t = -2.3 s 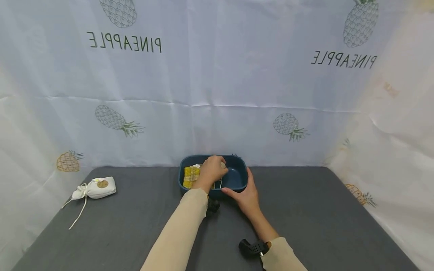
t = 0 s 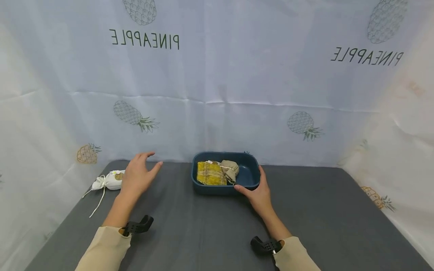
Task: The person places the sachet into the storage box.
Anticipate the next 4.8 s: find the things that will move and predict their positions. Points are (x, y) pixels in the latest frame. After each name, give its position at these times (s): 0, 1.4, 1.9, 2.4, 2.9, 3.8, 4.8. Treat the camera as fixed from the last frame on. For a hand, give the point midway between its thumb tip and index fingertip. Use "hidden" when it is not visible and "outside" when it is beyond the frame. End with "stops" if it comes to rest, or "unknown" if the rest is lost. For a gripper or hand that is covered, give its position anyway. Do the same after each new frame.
white drawstring sachet: (113, 180) (123, 177) (122, 177) (122, 176) (130, 167) (156, 153) (224, 137)
left hand: (154, 159) (126, 174) (123, 178) (121, 178) (131, 167) (164, 151) (231, 136)

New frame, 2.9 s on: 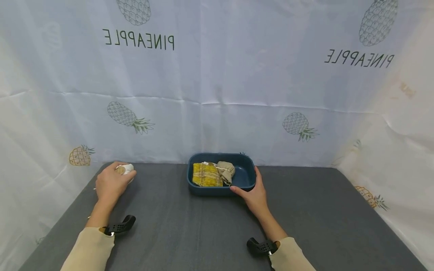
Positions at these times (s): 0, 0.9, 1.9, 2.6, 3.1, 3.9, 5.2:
white drawstring sachet: (124, 169) (151, 154) (219, 138) (234, 160) (243, 174) (241, 182) (236, 180)
left hand: (125, 169) (159, 152) (227, 137) (240, 158) (249, 175) (247, 181) (222, 177)

